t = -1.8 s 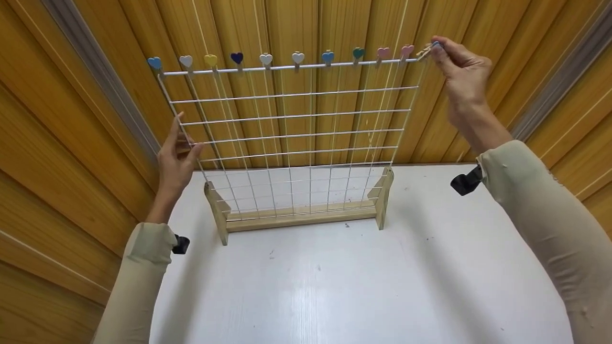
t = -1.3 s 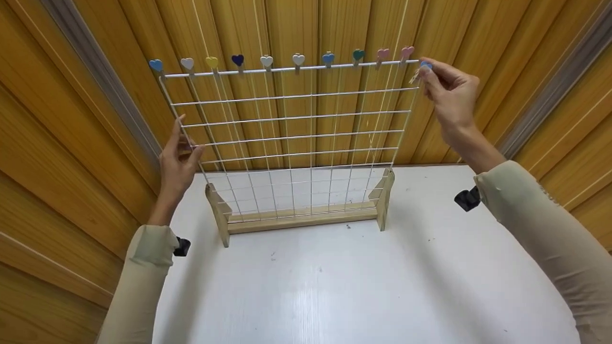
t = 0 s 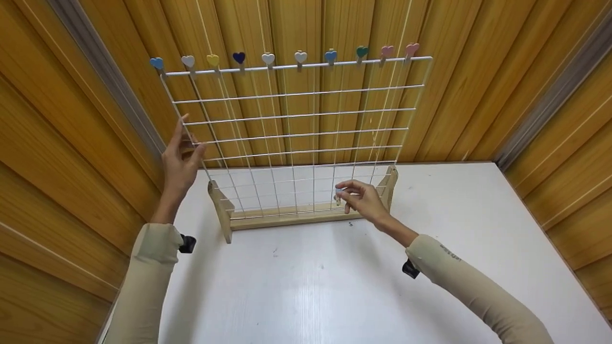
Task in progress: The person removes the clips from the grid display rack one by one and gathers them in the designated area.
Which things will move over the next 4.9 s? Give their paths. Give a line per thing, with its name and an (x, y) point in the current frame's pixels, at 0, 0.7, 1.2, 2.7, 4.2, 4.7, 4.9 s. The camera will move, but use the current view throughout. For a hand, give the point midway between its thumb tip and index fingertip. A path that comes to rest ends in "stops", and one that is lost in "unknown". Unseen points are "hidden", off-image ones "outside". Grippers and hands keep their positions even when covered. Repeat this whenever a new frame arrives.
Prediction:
light blue heart clip: (339, 194) (332, 230) stops
right hand: (343, 194) (334, 230) (335, 236) (346, 219) (418, 43) (412, 48) (413, 46)

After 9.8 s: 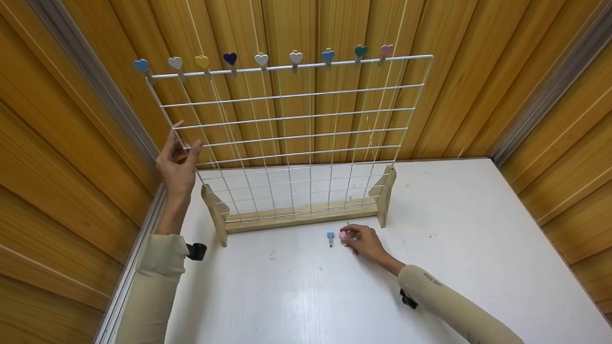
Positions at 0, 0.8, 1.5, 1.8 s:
right hand: (346, 238) (345, 237) (358, 199) (372, 153)

